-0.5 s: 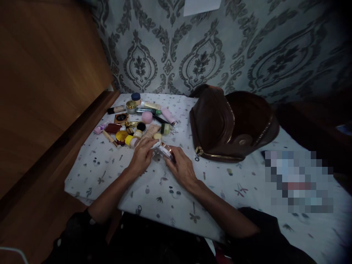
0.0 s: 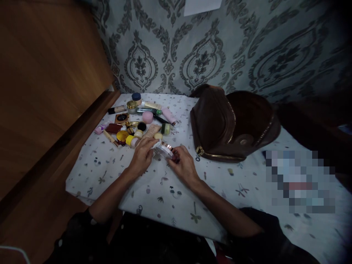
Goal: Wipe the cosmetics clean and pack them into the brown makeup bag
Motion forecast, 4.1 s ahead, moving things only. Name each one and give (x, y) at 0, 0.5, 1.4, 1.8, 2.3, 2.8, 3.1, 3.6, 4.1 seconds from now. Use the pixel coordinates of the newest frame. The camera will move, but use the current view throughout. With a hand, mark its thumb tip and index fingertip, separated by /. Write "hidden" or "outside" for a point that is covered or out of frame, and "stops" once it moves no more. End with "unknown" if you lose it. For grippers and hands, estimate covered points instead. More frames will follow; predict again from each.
right hand: (169, 158)/(169, 155) (167, 156)/(166, 145) (166, 157)/(167, 144) (168, 156)/(168, 153) (167, 158)/(169, 145) (167, 157)/(166, 149) (167, 158)/(170, 144) (168, 156)/(167, 149) (169, 158)/(171, 154)

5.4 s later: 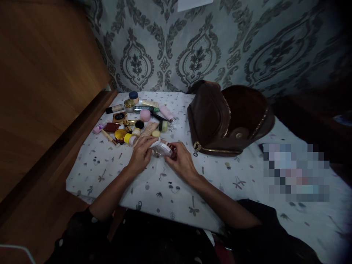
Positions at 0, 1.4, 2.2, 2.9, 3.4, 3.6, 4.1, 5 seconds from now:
round clear pink compact: (164, 150) (165, 152) (165, 149) (165, 142) (167, 147) (167, 151) (170, 160) (176, 156)
white wipe: (155, 144) (160, 150) (161, 154) (162, 157) (155, 151) (154, 152) (156, 154) (160, 164)
left hand: (151, 147)/(161, 138) (155, 150)/(167, 144) (156, 150)/(167, 144) (161, 162)/(167, 158) (153, 155)/(162, 156) (149, 156)/(161, 157) (152, 154)/(161, 150) (155, 163)/(169, 165)
right hand: (166, 155)/(166, 146) (163, 157)/(162, 143) (164, 136)/(151, 138) (159, 149)/(158, 135) (171, 150)/(167, 138) (175, 152)/(167, 141) (178, 161)/(168, 145) (183, 150)/(174, 145)

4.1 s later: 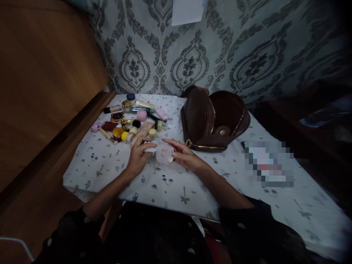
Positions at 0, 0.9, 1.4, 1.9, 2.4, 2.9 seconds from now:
round clear pink compact: (164, 153) (170, 150) (169, 153) (171, 152) (176, 146) (172, 154)
white wipe: (152, 149) (156, 157) (160, 148) (167, 152) (163, 157) (159, 149)
left hand: (148, 149)/(157, 146) (151, 157)/(164, 158) (156, 149)/(166, 147) (164, 151)/(177, 153) (154, 156)/(168, 161) (156, 148)/(168, 145)
right hand: (171, 153)/(163, 141) (176, 144)/(169, 141) (175, 143)/(166, 144) (174, 142)/(167, 144) (180, 135)/(168, 137) (175, 138)/(164, 144)

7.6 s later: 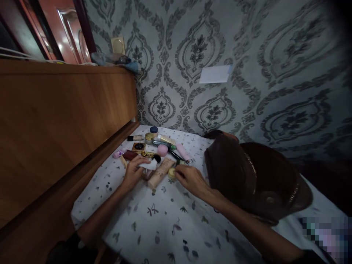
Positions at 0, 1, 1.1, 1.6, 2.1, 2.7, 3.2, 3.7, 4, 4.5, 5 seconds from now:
white wipe: (150, 165) (149, 167) (149, 168) (148, 167) (170, 183) (167, 186) (167, 187) (166, 184) (166, 183) (167, 185) (165, 197)
square gold and black compact: (139, 147) (137, 145) (141, 141) (176, 197) stops
left hand: (143, 168)/(151, 164) (140, 172)/(150, 169) (140, 171)/(150, 169) (142, 169)/(149, 167) (162, 185)/(171, 183) (164, 185)/(173, 185) (162, 191)/(169, 190) (161, 185)/(170, 181) (163, 183)/(170, 183) (161, 185)/(170, 187) (158, 197)/(170, 196)
right hand: (177, 172)/(176, 177) (135, 150)/(135, 140) (138, 146)/(139, 136) (176, 210)/(172, 190) (178, 213)/(180, 182) (177, 212)/(176, 189) stops

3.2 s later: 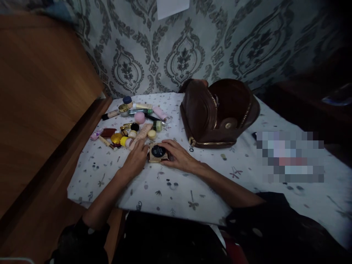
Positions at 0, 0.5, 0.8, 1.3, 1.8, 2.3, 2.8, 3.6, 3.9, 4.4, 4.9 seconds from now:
white wipe: (148, 147) (147, 145) (147, 145) (148, 146) (147, 155) (146, 155) (148, 153) (152, 159) (150, 157) (152, 158) (153, 165)
square gold and black compact: (158, 152) (158, 152) (159, 152) (159, 152) (160, 152) (161, 153) (165, 158) (166, 154) stops
left hand: (144, 152)/(151, 149) (142, 148)/(150, 141) (143, 145)/(151, 143) (142, 148)/(151, 147) (140, 157)/(151, 153) (144, 158)/(151, 153) (144, 155)/(153, 150) (148, 161)/(156, 157) (148, 159)/(155, 153) (149, 159)/(158, 155) (150, 167)/(158, 162)
right hand: (160, 163)/(156, 146) (160, 163)/(156, 145) (160, 163)/(156, 145) (161, 162)/(155, 145) (161, 162)/(156, 146) (158, 168)/(160, 144) (163, 170)/(156, 147) (168, 168)/(161, 143) (170, 168)/(164, 145) (160, 169)/(166, 148) (168, 165)/(168, 147)

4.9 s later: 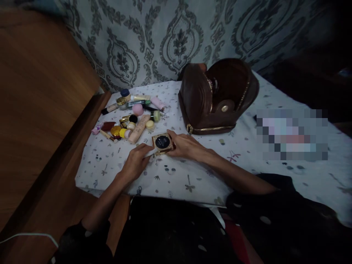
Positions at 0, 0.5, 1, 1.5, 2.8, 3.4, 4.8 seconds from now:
white wipe: (151, 153) (146, 146) (149, 148) (155, 156) (157, 131) (167, 143) (156, 148)
square gold and black compact: (162, 142) (159, 142) (159, 143) (159, 144) (160, 143) (163, 149) (160, 142)
left hand: (148, 155)/(156, 149) (142, 149)/(149, 143) (144, 152)/(152, 146) (150, 158)/(159, 155) (155, 132)/(158, 132) (161, 145)/(171, 149) (149, 149)/(161, 145)
right hand: (165, 152)/(165, 136) (157, 156)/(169, 139) (163, 155)/(169, 141) (160, 156)/(168, 143) (157, 157)/(164, 141) (157, 158)/(166, 125) (158, 156)/(162, 128)

